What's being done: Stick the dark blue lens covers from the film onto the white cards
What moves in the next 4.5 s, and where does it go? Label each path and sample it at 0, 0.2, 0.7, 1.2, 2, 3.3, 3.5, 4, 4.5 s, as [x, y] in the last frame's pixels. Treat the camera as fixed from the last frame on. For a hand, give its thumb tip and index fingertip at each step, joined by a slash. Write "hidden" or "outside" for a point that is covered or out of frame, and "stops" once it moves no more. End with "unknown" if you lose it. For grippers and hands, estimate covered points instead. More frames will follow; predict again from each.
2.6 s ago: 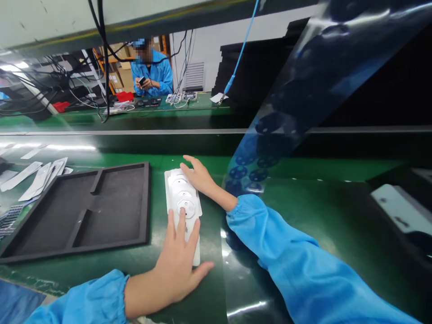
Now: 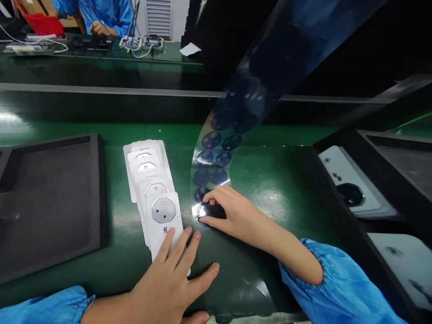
clear film strip of lens covers: [233, 121] [234, 121] [232, 122] [237, 126] [232, 137] stops
white card: [167, 230] [167, 230] [167, 230] [167, 230] [174, 242] [176, 241] [176, 240] [176, 238] [173, 236]
dark blue lens cover: [213, 212] [212, 213] [210, 215] [217, 228] [167, 220] [169, 218] [169, 218] [171, 215] [165, 214]
left hand: [200, 310]/[220, 266] [200, 311]/[221, 266] [200, 308]/[221, 266] [201, 308]/[219, 265] [195, 294]/[189, 253] stops
right hand: [203, 218]/[206, 208] [205, 218]/[215, 213] [206, 218]/[215, 214] [214, 234]/[213, 231] [159, 220]/[169, 220] [165, 217]/[171, 219] [164, 216]/[170, 220] [162, 216]/[184, 210] [168, 209]/[179, 204]

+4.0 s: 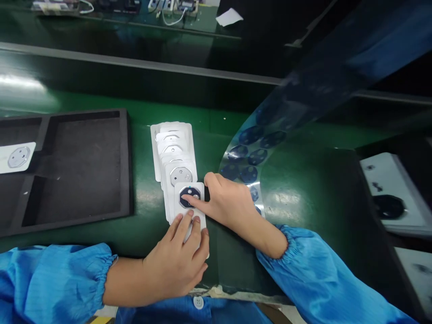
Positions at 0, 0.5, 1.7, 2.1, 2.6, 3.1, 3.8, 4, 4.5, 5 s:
clear film strip of lens covers: [273, 126] [273, 126] [302, 93] [298, 110] [298, 121] [295, 127] [278, 130] stops
white card: [193, 218] [191, 217] [213, 164] stops
dark blue lens cover: [190, 197] [186, 195] [215, 150] stops
dark blue lens cover: hidden hidden hidden [250, 191] [253, 198] [265, 239] [182, 178] stops
left hand: [207, 266]/[206, 232] [206, 264]/[206, 232] [236, 315]/[251, 273] [243, 302]/[253, 262] [247, 287]/[246, 239] [248, 291]/[246, 239] [208, 257]/[210, 224] stops
right hand: [184, 196]/[205, 194] [190, 191]/[201, 188] [264, 175]/[261, 162] [246, 197]/[245, 178] [247, 199]/[243, 192] [266, 252]/[279, 249] [185, 174]/[191, 173] [185, 177]/[189, 177] stops

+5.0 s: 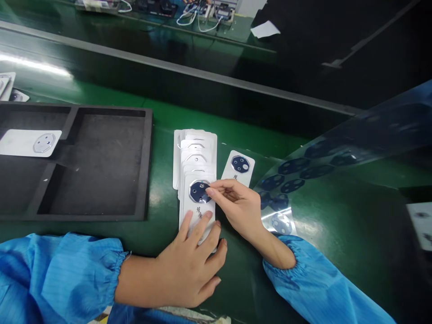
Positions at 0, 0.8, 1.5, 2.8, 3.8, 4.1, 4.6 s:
clear film strip of lens covers: [315, 155] [315, 155] [315, 155] [315, 155] [391, 112] [368, 115] [359, 119]
white card: [199, 212] [199, 211] [198, 211] [246, 180] [237, 180] stops
dark blue lens cover: [200, 192] [201, 191] [200, 190] [256, 161] [239, 164] stops
left hand: [221, 280]/[226, 244] [222, 279]/[226, 243] [222, 282]/[226, 245] [211, 270]/[225, 239] [222, 268]/[223, 231] [221, 268]/[223, 232] [219, 268]/[224, 234]
right hand: [207, 190]/[207, 189] [207, 190]/[208, 189] [197, 191]/[205, 189] [283, 155]/[275, 152] [281, 203]/[296, 177] [268, 202]/[273, 174] [271, 200]/[282, 170]

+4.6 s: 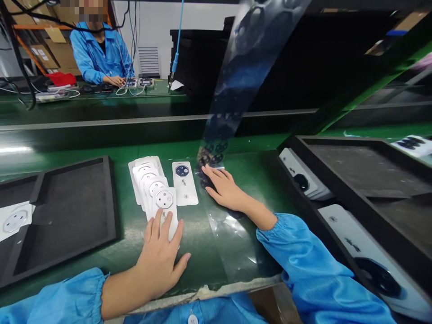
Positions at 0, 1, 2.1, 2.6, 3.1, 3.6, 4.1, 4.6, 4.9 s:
clear film strip of lens covers: [221, 128] [212, 140] [225, 151] stops
white card: [165, 216] [171, 228] [173, 233] [173, 233] [173, 234] [174, 234] [174, 234] [174, 231] [174, 230]
dark blue lens cover: [208, 183] [213, 201] [171, 215] stops
left hand: [187, 251]/[183, 223] [189, 259]/[185, 231] [190, 260]/[183, 234] stops
right hand: [208, 187]/[203, 166] [204, 192]/[216, 197] [167, 206]/[170, 199] [166, 206]/[171, 200] [166, 206]/[171, 200] [167, 206]/[172, 200] [167, 206]/[171, 200] [163, 213]/[171, 215] [161, 211]/[174, 202]

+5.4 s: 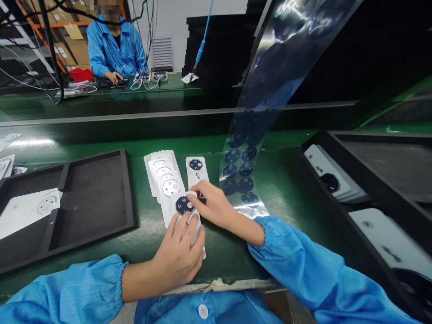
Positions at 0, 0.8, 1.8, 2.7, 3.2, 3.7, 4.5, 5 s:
clear film strip of lens covers: [248, 129] [249, 123] [239, 124] [230, 137] stops
white card: [188, 224] [201, 181] stops
white card: hidden [176, 205] [176, 205] [182, 206] stops
dark blue lens cover: [184, 205] [200, 170] stops
dark blue lens cover: hidden hidden [228, 176] [178, 189] [177, 193] stops
left hand: [203, 251]/[203, 229] [204, 251]/[203, 231] [205, 252]/[204, 231] [204, 252]/[203, 228] [203, 249]/[198, 221] stops
right hand: [189, 195]/[190, 194] [227, 184]/[226, 160] [228, 180]/[228, 177] [176, 190]/[178, 179] [177, 192]/[182, 188] [177, 193]/[182, 187] [178, 193]/[180, 188] [170, 193]/[182, 185]

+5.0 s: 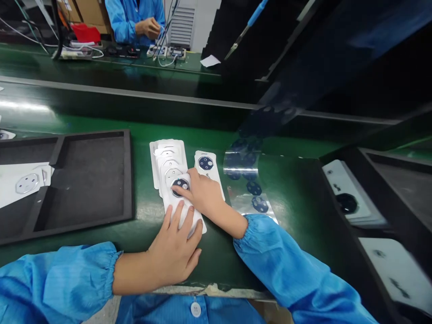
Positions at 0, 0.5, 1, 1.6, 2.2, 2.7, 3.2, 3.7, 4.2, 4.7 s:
clear film strip of lens covers: [257, 131] [257, 131] [269, 115] [266, 123] [270, 123] [257, 114] [266, 124] stops
white card: [186, 205] [219, 177] [211, 183] stops
white card: hidden [176, 195] [176, 195] [176, 195] [176, 195] [176, 195] [177, 204] [176, 209] [179, 252] [179, 249]
dark blue lens cover: [180, 187] [215, 158] [208, 168] stops
dark blue lens cover: hidden hidden hidden [236, 172] [245, 176] [249, 176] [255, 176] [204, 192] [187, 221] [180, 229]
left hand: [201, 251]/[202, 223] [202, 254]/[209, 228] [203, 253]/[208, 230] [203, 255]/[207, 230] [204, 254]/[207, 229] [203, 256]/[207, 231] [203, 258]/[204, 235] [202, 254]/[202, 229] [201, 295]/[205, 269] [194, 278]/[204, 263]
right hand: [173, 187]/[186, 180] [223, 146]/[217, 155] [237, 180]/[237, 154] [228, 179]/[227, 170] [235, 178]/[233, 180] [261, 156]/[261, 168] [249, 167]/[248, 166] [204, 192]/[202, 181] [186, 220]/[181, 201] [177, 232]/[168, 218]

